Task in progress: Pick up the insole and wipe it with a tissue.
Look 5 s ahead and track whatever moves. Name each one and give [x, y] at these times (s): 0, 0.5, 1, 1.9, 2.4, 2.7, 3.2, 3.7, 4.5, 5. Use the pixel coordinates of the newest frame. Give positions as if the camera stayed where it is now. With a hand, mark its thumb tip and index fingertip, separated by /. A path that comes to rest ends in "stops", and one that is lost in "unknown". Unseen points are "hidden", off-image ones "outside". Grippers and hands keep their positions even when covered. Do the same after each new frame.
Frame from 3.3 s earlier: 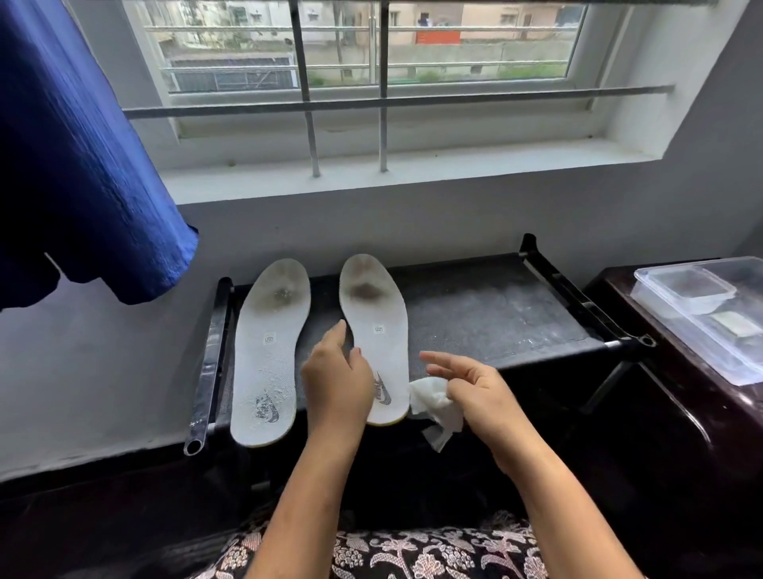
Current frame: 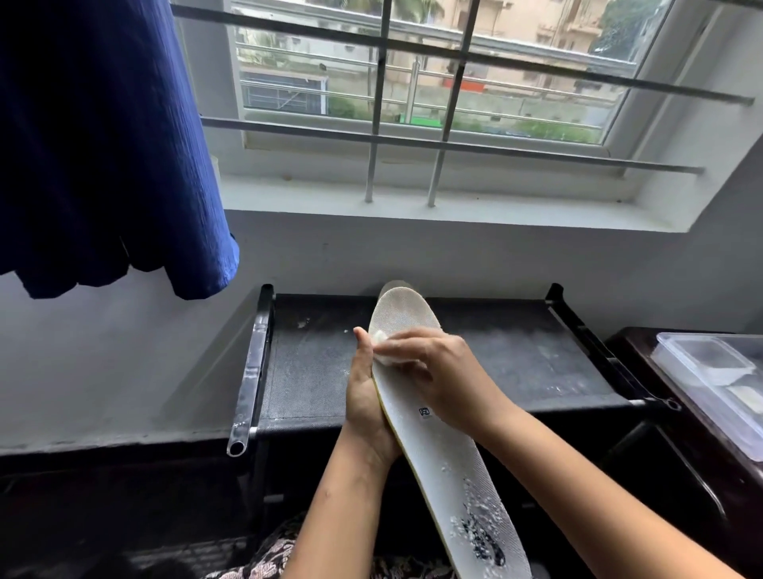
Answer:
white Nike insole: hidden hidden [441, 429] [426, 423] [421, 422] [417, 431] [434, 422] [399, 396] [400, 382] [410, 370]
crumpled white tissue: [380, 343] [377, 320] [417, 306] [388, 340] [399, 336] [374, 360] [406, 343] [375, 346] [377, 341] [387, 351]
right hand: [406, 364]/[372, 350] [399, 330]/[372, 329] [428, 317]/[415, 312] [416, 351]/[393, 354] [423, 354]/[399, 351] [398, 385]/[371, 377] [415, 345]/[406, 359] [393, 356]/[368, 350] [391, 358]/[369, 352] [432, 345]/[402, 338]

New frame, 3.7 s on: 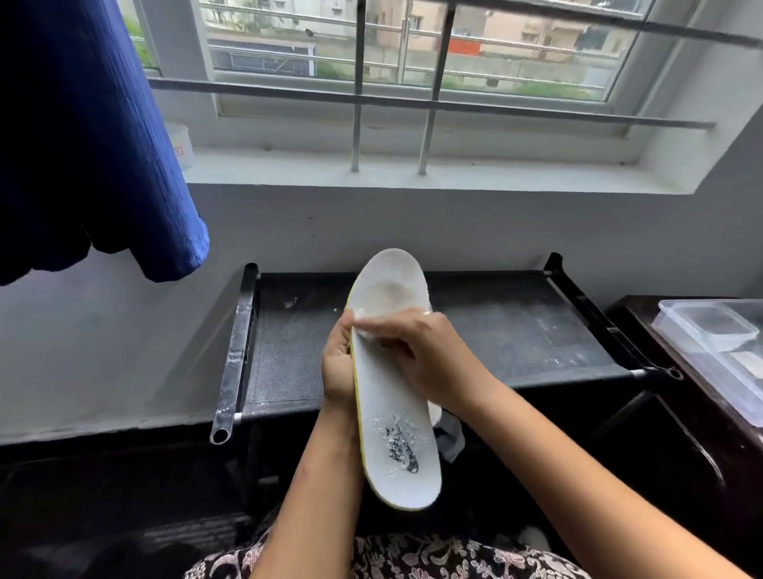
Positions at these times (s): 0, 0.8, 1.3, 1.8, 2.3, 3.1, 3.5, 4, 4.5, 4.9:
white Nike insole: [389, 377] [390, 362] [399, 348] [381, 329] [359, 327] [351, 328] [364, 322] [340, 326] [352, 319] [369, 318]
crumpled white tissue: [362, 325] [365, 319] [376, 329] [388, 340] [367, 369] [372, 363] [365, 302] [355, 389] [396, 409] [381, 288]
left hand: [378, 307]/[414, 300] [366, 299]/[422, 309] [381, 304]/[430, 308] [364, 312]/[409, 303] [341, 322]/[378, 301] [335, 323]/[371, 300] [347, 313]/[379, 298] [311, 320]/[353, 304] [320, 313]/[364, 299] [344, 303]/[388, 296]
right hand: [382, 335]/[356, 330] [380, 337]/[358, 331] [423, 322]/[392, 315] [400, 342]/[379, 336] [358, 382]/[349, 355] [364, 362]/[358, 354] [386, 305]/[363, 294] [378, 396]/[342, 381] [395, 419]/[373, 410] [396, 298]/[373, 288]

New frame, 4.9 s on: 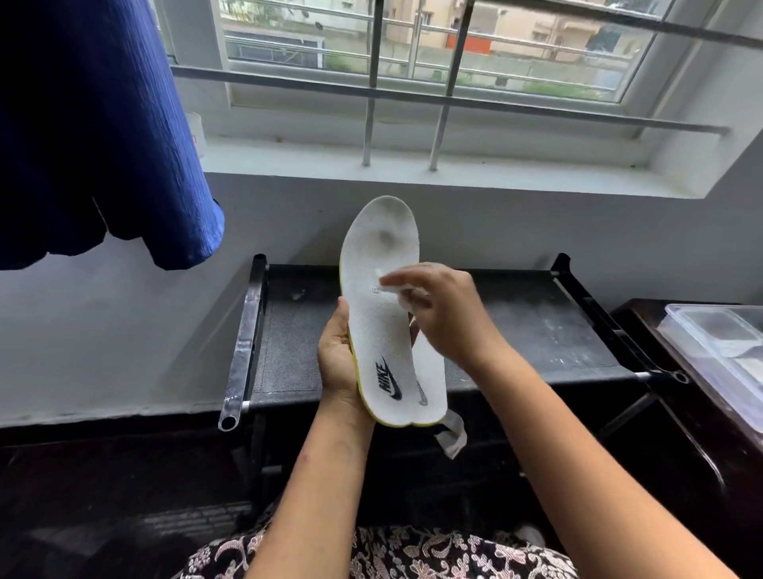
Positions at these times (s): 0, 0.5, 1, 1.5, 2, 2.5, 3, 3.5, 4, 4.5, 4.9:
white Nike insole: [378, 312] [352, 309] [358, 305] [368, 306] [355, 313] [367, 313] [343, 321] [370, 330] [389, 328] [392, 336] [388, 351]
crumpled white tissue: [391, 282] [378, 393] [440, 359] [429, 307] [370, 370] [402, 288] [358, 377] [423, 283] [360, 274] [400, 329] [387, 219]
left hand: [354, 295]/[398, 290] [321, 301]/[368, 295] [332, 301]/[376, 293] [343, 297]/[398, 297] [327, 300]/[368, 294] [343, 301]/[393, 288] [319, 304]/[363, 297] [334, 303]/[386, 296] [346, 301]/[385, 283] [340, 293]/[402, 283] [350, 288]/[415, 288]
right hand: [405, 293]/[383, 282] [398, 399]/[367, 385] [446, 361]/[437, 336] [435, 313]/[427, 289] [392, 393]/[359, 374] [404, 291]/[391, 270] [370, 380]/[336, 375] [441, 295]/[419, 278] [373, 276]/[356, 270] [411, 335]/[384, 322] [402, 224]/[385, 208]

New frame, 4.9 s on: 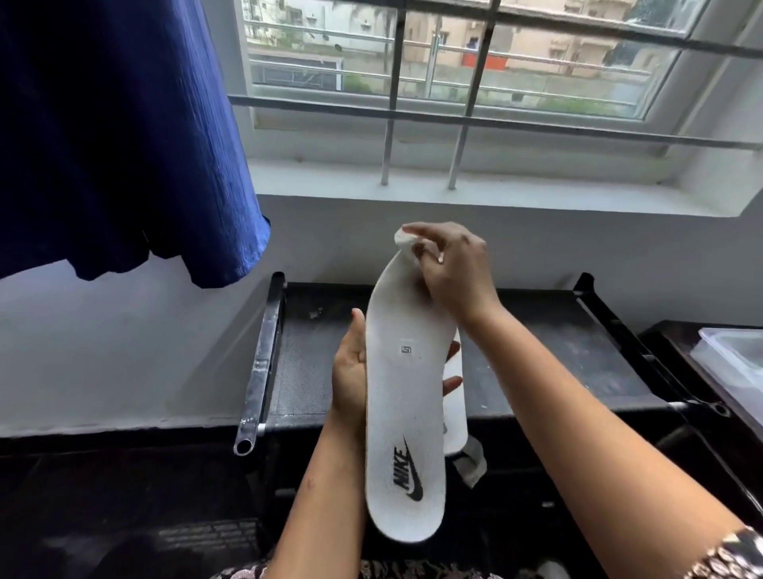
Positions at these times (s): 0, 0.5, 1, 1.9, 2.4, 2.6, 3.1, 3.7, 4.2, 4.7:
white Nike insole: [407, 376] [399, 380] [386, 372] [393, 367] [391, 367] [391, 367] [389, 367] [410, 374] [417, 378] [431, 385]
crumpled white tissue: [407, 240] [371, 304] [384, 411] [375, 317] [415, 454] [459, 482] [508, 401] [419, 275] [420, 284] [399, 306]
left hand: [369, 310]/[434, 311] [358, 305]/[433, 314] [341, 311]/[409, 312] [350, 308]/[412, 306] unknown
right hand: [421, 245]/[404, 229] [396, 313]/[369, 298] [407, 404]/[375, 411] [402, 322]/[377, 318] [420, 477]/[401, 456] [479, 487]/[449, 478] [514, 385]/[512, 376] [442, 284]/[417, 271] [434, 299]/[421, 292] [421, 316]/[398, 300]

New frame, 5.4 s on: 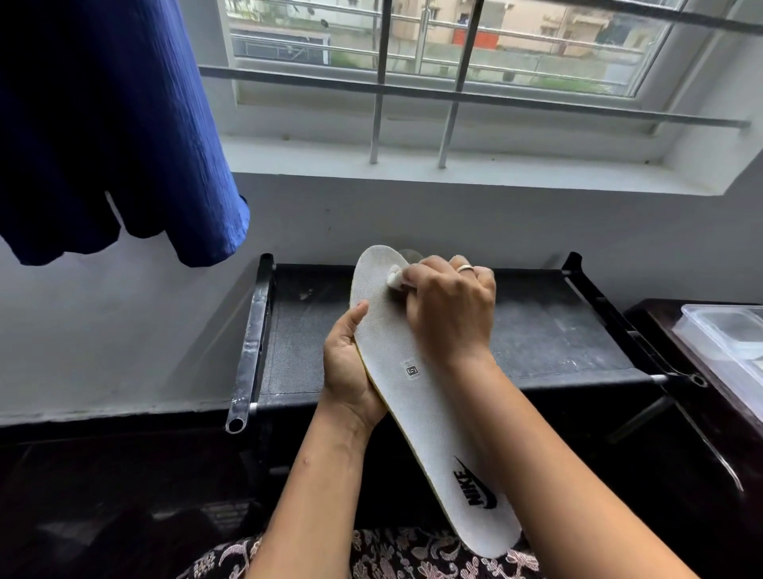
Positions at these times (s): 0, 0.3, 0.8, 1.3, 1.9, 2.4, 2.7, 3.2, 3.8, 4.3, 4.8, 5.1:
white Nike insole: [418, 390] [415, 392] [406, 388] [409, 392] [408, 393] [409, 396] [401, 400] [407, 395] [390, 380] [387, 324] [374, 313] [380, 313]
crumpled white tissue: [397, 279] [393, 290] [435, 292] [399, 256] [403, 243] [387, 247] [355, 311] [392, 272] [409, 377] [400, 309] [383, 385] [402, 355]
left hand: [374, 305]/[419, 291] [369, 304]/[416, 290] [354, 293]/[406, 286] [370, 295]/[421, 291] [368, 292]/[428, 296] [349, 288]/[430, 290] [345, 296]/[425, 308] [385, 301]/[427, 293] [346, 299]/[394, 287] [372, 298]/[423, 296] [346, 295]/[402, 291] [352, 295]/[409, 297]
right hand: [418, 285]/[409, 296] [410, 301]/[400, 297] [433, 294]/[437, 269] [404, 267]/[400, 255] [421, 254]/[399, 244] [396, 254]/[381, 257] [376, 333]/[346, 319] [418, 289]/[397, 282] [420, 388]/[401, 381] [403, 309]/[391, 301] [386, 384]/[359, 370] [403, 366]/[395, 350]

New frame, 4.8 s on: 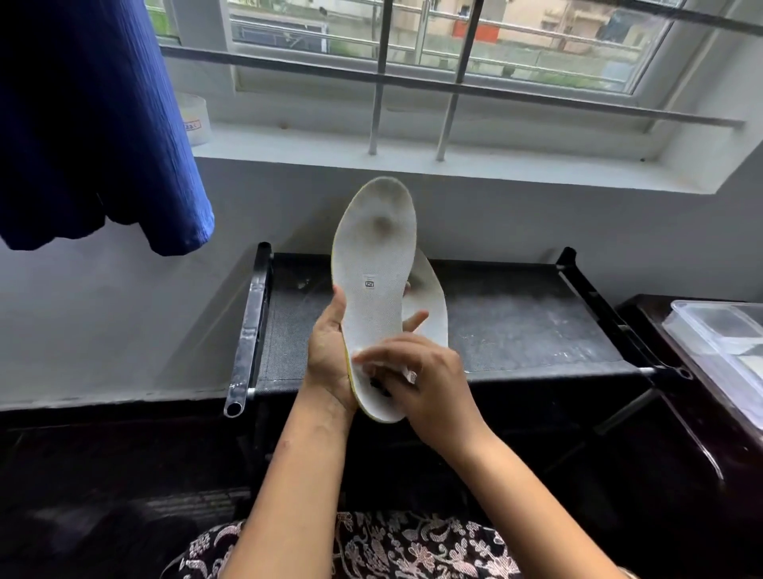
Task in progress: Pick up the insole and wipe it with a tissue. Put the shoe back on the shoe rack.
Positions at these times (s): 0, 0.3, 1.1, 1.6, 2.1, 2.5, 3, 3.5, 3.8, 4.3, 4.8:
white Nike insole: [372, 302] [378, 302] [349, 298] [347, 305] [348, 319] [336, 318] [332, 317] [337, 307] [337, 307] hidden hidden
crumpled white tissue: [379, 371] [398, 343] [385, 393] [421, 399] [389, 388] [369, 388] [364, 388] [481, 377] outside [757, 319] [746, 337]
left hand: [344, 284]/[400, 281] [350, 284]/[406, 287] [323, 291]/[380, 279] [325, 295]/[368, 298] [332, 304]/[309, 290] [313, 313]/[304, 296] [311, 322]/[303, 303] [366, 324]/[361, 298] [638, 371]/[638, 345] [680, 370]/[685, 359] [703, 404]/[708, 390]
right hand: [383, 371]/[357, 357] [400, 353]/[392, 338] [403, 397]/[375, 386] [418, 354]/[409, 375] [379, 348]/[382, 372] [367, 352]/[375, 373] [367, 352]/[372, 365] [477, 343]/[458, 343] [761, 367]/[754, 337] outside outside

